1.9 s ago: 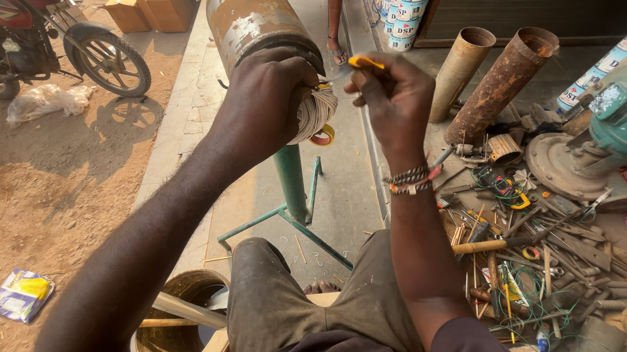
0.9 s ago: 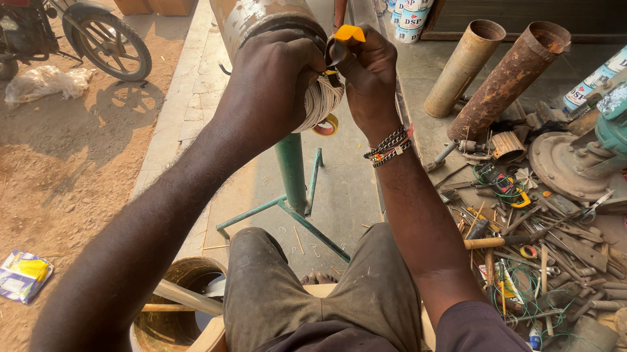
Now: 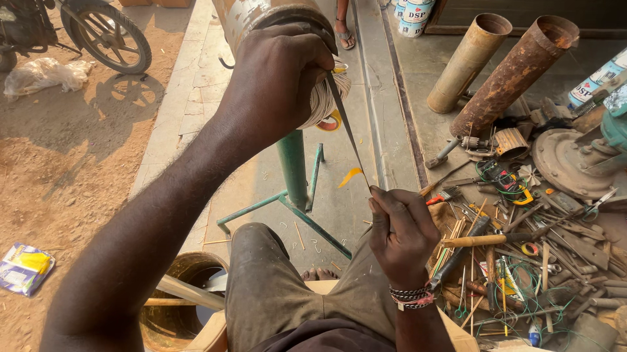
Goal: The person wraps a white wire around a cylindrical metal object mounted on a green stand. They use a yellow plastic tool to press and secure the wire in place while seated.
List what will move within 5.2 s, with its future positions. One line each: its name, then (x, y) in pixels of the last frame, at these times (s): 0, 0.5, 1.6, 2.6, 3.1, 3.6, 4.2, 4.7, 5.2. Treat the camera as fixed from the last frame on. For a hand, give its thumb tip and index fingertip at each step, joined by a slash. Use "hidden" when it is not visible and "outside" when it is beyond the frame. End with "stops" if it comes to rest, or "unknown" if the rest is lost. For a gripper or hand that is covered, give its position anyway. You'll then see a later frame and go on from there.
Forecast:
black tape strip with yellow backing: (352, 142) outside (337, 69) (347, 121) (382, 105) (329, 37) (330, 100) (313, 98) (325, 79)
left hand: (323, 63)/(325, 65) (316, 86)/(320, 60) (308, 63)/(308, 58) (328, 52)/(330, 51) (318, 51)/(318, 57) (312, 60)/(312, 44) (300, 61)/(310, 57) (316, 59)/(305, 65) (326, 55)/(317, 62)
right hand: (375, 198)/(378, 188) outside (298, 89)/(323, 61) (350, 98)/(341, 84) (420, 115)/(402, 134) (327, 13)/(325, 37) (312, 98)/(328, 80) (322, 98)/(330, 96) (332, 78)/(334, 81)

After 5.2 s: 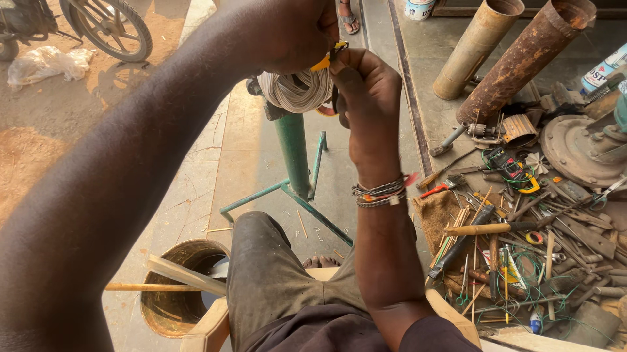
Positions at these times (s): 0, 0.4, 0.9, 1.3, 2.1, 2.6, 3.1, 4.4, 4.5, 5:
black tape strip with yellow backing: (328, 61) (347, 55) (344, 10) (342, 16) (343, 18) (335, 15) (338, 42) (335, 60) (339, 69) (378, 86)
left hand: (330, 36)/(320, 44) (329, 28)/(326, 34) (325, 37)/(325, 46) (321, 38)/(327, 41) (315, 42)/(321, 42) (316, 40)/(322, 43) (317, 28)/(324, 39) (325, 26)/(330, 31) (325, 28)/(330, 31) (328, 33)/(326, 34)
right hand: (336, 60)/(338, 63) (350, 63)/(367, 56) outside (345, 4)/(341, 6) (344, 10)/(342, 15) (334, 11)/(334, 20) (358, 16)/(348, 25) (327, 67)/(339, 67) (336, 72)/(343, 71) (401, 102)/(383, 111)

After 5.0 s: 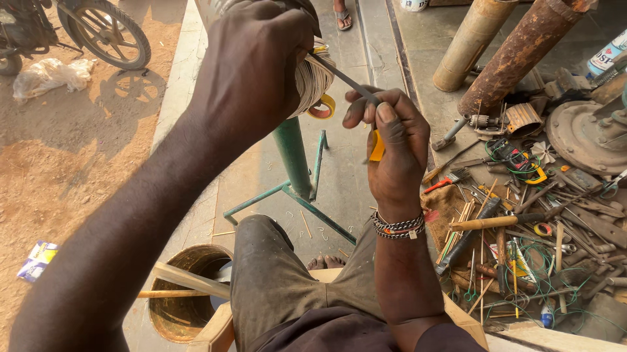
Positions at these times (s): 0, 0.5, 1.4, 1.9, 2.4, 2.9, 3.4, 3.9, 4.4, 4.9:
black tape strip with yellow backing: (361, 91) (328, 32) (326, 31) (324, 25) (325, 86) (325, 20) (294, 22) (312, 16) (311, 26) (312, 81)
left hand: (308, 41)/(306, 42) (297, 69)/(296, 52) (298, 60)/(288, 45) (297, 55)/(285, 50) (285, 57)/(292, 51) (291, 44)/(296, 51) (291, 46)/(294, 46) (283, 45)/(292, 49) (283, 45)/(290, 50) (292, 42)/(293, 44)
right hand: (384, 105)/(368, 115) (335, 29)/(326, 40) (332, 17)/(321, 32) outside (306, 98)/(334, 63) (345, 14)/(343, 11) (316, 26)/(312, 14) (307, 15)/(311, 4) (313, 33)/(309, 28) (314, 105)/(321, 101)

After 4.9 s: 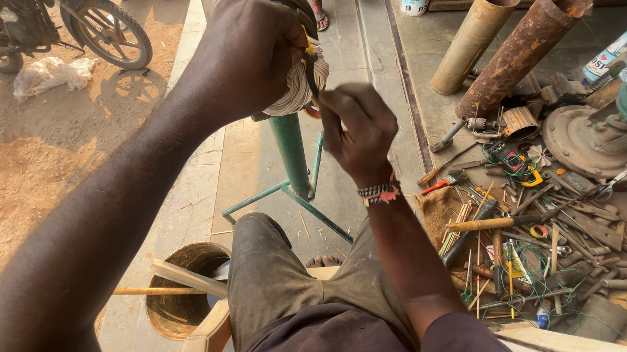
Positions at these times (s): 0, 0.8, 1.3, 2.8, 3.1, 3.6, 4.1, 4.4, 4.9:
black tape strip with yellow backing: (312, 76) (315, 73) (322, 80) (349, 91) (348, 43) (331, 33) (314, 30) (313, 27) (299, 53)
left hand: (294, 40)/(295, 42) (299, 44)/(305, 49) (310, 44)/(308, 49) (298, 45)/(305, 42) (303, 54)/(295, 51) (293, 63)/(292, 47) (285, 62)/(281, 44) (281, 56)/(274, 47) (273, 53)/(278, 57)
right hand: (315, 100)/(322, 96) (310, 78)/(320, 77) (325, 83)/(322, 79) (369, 99)/(357, 106) (371, 60)/(360, 68) (346, 36)/(337, 43) (318, 11)/(306, 25) (313, 7)/(306, 20) (295, 86)/(312, 68)

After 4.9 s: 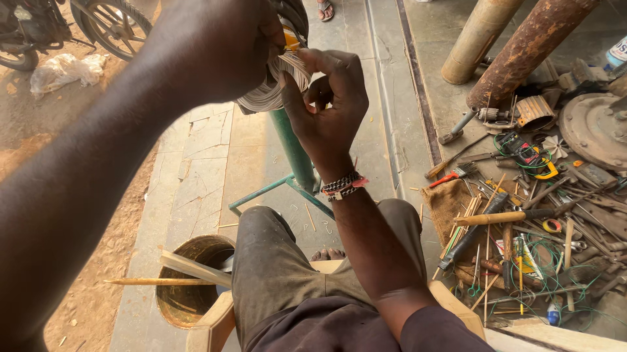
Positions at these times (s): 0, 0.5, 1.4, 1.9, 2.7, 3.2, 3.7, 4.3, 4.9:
black tape strip with yellow backing: (291, 43) (299, 53) (281, 6) (282, 22) (288, 35) (327, 126) (323, 104) (317, 75) (296, 76)
left hand: (265, 45)/(271, 49) (281, 63)/(270, 38) (261, 60)/(270, 28) (269, 66)/(272, 30) (279, 59)/(274, 33) (277, 52)/(273, 46) (275, 68)/(280, 49) (270, 53)/(261, 53) (272, 53)/(262, 49)
right hand: (289, 78)/(306, 58) (303, 72)/(304, 36) outside (277, 7)/outside (278, 73)/(297, 51) (355, 162)/(358, 161) unknown

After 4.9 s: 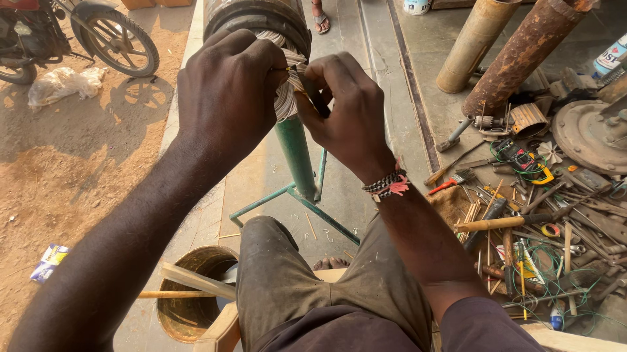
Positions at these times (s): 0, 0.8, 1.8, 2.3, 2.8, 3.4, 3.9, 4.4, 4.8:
black tape strip with yellow backing: (306, 90) (305, 20) (302, 44) (301, 55) (329, 137) (378, 101) (327, 193) (323, 177) (330, 187)
left hand: (283, 68)/(274, 65) (285, 72)/(282, 60) (286, 71)/(280, 61) (289, 75)/(281, 59) (292, 74)/(287, 65) (288, 67)/(278, 68) (287, 66)/(280, 66) (276, 59)/(276, 71) (254, 95)/(240, 62)
right hand: (287, 85)/(307, 74) outside/(314, 3) (302, 44)/(299, 43) (286, 97)/(323, 42) (351, 172)/(353, 176) (439, 98)/(453, 93) (353, 178)/(355, 177) (353, 161)/(359, 155) (371, 175)/(376, 168)

